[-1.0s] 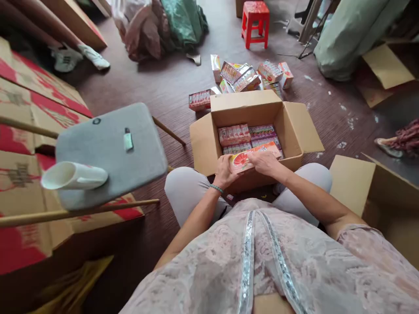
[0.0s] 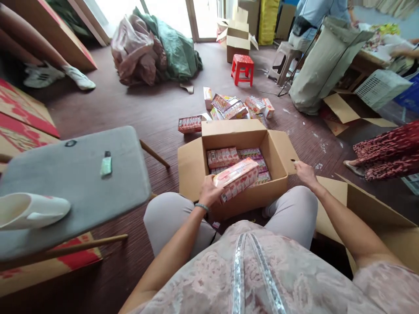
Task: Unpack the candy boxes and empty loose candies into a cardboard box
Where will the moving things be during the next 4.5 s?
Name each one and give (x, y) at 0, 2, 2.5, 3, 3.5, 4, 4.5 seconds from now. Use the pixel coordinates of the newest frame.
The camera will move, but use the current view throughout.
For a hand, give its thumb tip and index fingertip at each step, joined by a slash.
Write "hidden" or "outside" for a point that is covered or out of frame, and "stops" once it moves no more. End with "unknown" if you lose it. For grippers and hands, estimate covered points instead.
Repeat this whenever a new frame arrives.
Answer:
orange candy box: (236, 179) (242, 127) stops
orange candy box: hidden (230, 194) (229, 192) (233, 194) (230, 192) (232, 183) (247, 184)
small pale green cutter: (293, 162) (263, 182) (261, 179) (262, 179) (261, 179) (265, 170) (250, 181)
left hand: (224, 187)/(218, 178) (235, 177)/(230, 182) (238, 186)/(233, 184) (222, 203)/(224, 189) (218, 199)/(228, 184) (223, 186)/(221, 178) (230, 198)/(229, 182)
right hand: (291, 167)/(288, 170) (263, 183)/(263, 189) (257, 176)/(259, 184) (257, 178)/(258, 183) (257, 177)/(258, 181) (262, 169)/(261, 171) (253, 183)/(253, 186)

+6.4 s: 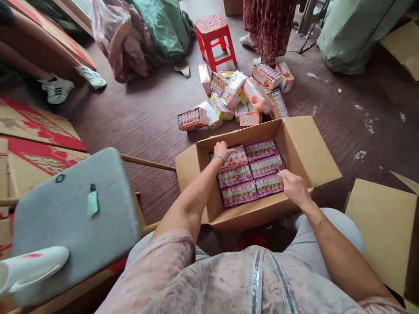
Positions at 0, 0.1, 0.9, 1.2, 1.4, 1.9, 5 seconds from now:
orange candy box: hidden (231, 157) (243, 181) (237, 176) (239, 175) (251, 190) (254, 112)
small pale green cutter: (281, 174) (278, 176) (272, 178) (273, 167) (281, 167) hidden (290, 173)
right hand: (279, 172)/(277, 176) (279, 177)/(277, 181) (272, 179)/(272, 183) (274, 171)/(273, 172) (283, 170)/(279, 170) (259, 197)/(259, 198) (288, 171)/(286, 179)

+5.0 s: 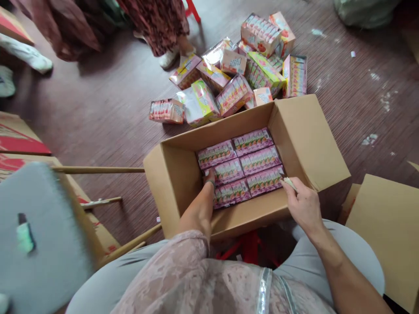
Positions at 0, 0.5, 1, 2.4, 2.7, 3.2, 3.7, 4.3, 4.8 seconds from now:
purple candy box: (224, 172) (251, 152) (257, 151) (244, 261) (237, 266) outside (230, 254) (230, 249) (242, 255)
small pale green cutter: (288, 182) (278, 177) (315, 170) (371, 175) (354, 173) (342, 165) (345, 170) (378, 180) (409, 190)
left hand: (211, 168)/(212, 175) (256, 160)/(249, 159) (246, 162)/(230, 153) (216, 290)/(191, 241) (227, 264)/(219, 241) outside (214, 258)/(196, 245) (224, 249)/(215, 233) (236, 262)/(228, 245)
right hand: (285, 182)/(282, 187) (276, 177)/(274, 180) (309, 169)/(304, 171) (382, 173)/(350, 173) (369, 167)/(340, 169) (351, 160)/(334, 167) (354, 164)/(334, 171) unknown

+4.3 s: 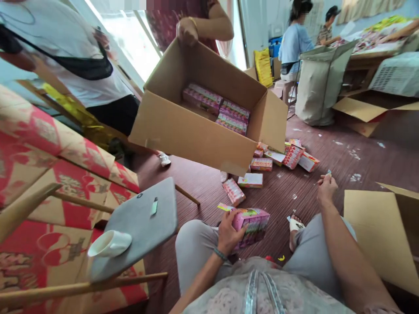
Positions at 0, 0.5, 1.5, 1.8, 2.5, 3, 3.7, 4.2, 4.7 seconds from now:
purple candy box: (249, 227) (257, 228) (234, 200) (231, 201) (226, 206) (226, 199) hidden hidden hidden
small pale green cutter: (326, 174) (345, 177) (298, 179) (299, 178) (302, 177) (304, 176) (328, 172) (308, 175) (300, 168)
left hand: (245, 223)/(240, 211) (253, 229)/(248, 216) (228, 203)/(217, 190) (224, 215)/(212, 190) (223, 217)/(216, 194) (223, 206)/(212, 187) (252, 166)/(243, 159) unknown

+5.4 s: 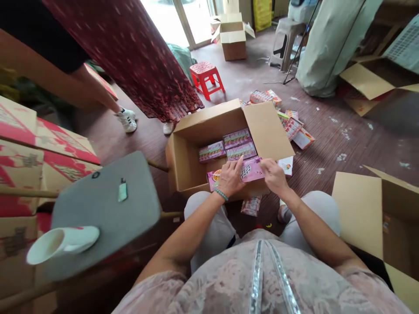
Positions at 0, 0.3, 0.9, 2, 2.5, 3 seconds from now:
purple candy box: (241, 151) (241, 151) (241, 151) (241, 151) (234, 148) (226, 145)
small pale green cutter: (261, 162) hidden hidden (321, 164) (314, 163) (302, 158)
left hand: (244, 180)/(243, 158) (225, 184)/(219, 171) (225, 182)/(222, 171) (235, 141)/(236, 151) unknown
right hand: (262, 164)/(258, 168) (243, 168)/(243, 170) (258, 168)/(258, 170) (319, 160)/(315, 168) (309, 161)/(309, 170) (300, 156)/(297, 164)

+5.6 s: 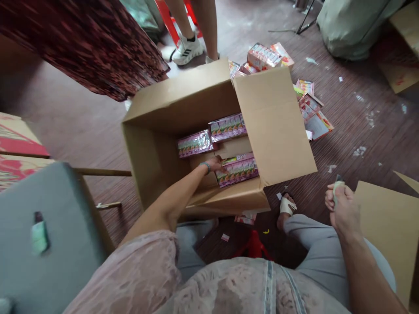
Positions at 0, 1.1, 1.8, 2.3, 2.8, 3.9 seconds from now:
purple candy box: (236, 170) (237, 193) (314, 225) hidden hidden hidden
purple candy box: (228, 127) (228, 127) (228, 127) (228, 127) (227, 129) (223, 162)
small pale green cutter: (338, 187) hidden (397, 220) (353, 200) (330, 193) (310, 196)
left hand: (231, 165)/(222, 159) (220, 203)/(207, 192) (297, 222)/(288, 220) (288, 178)/(275, 185) (224, 138)/(221, 121) (205, 189)/(192, 171)

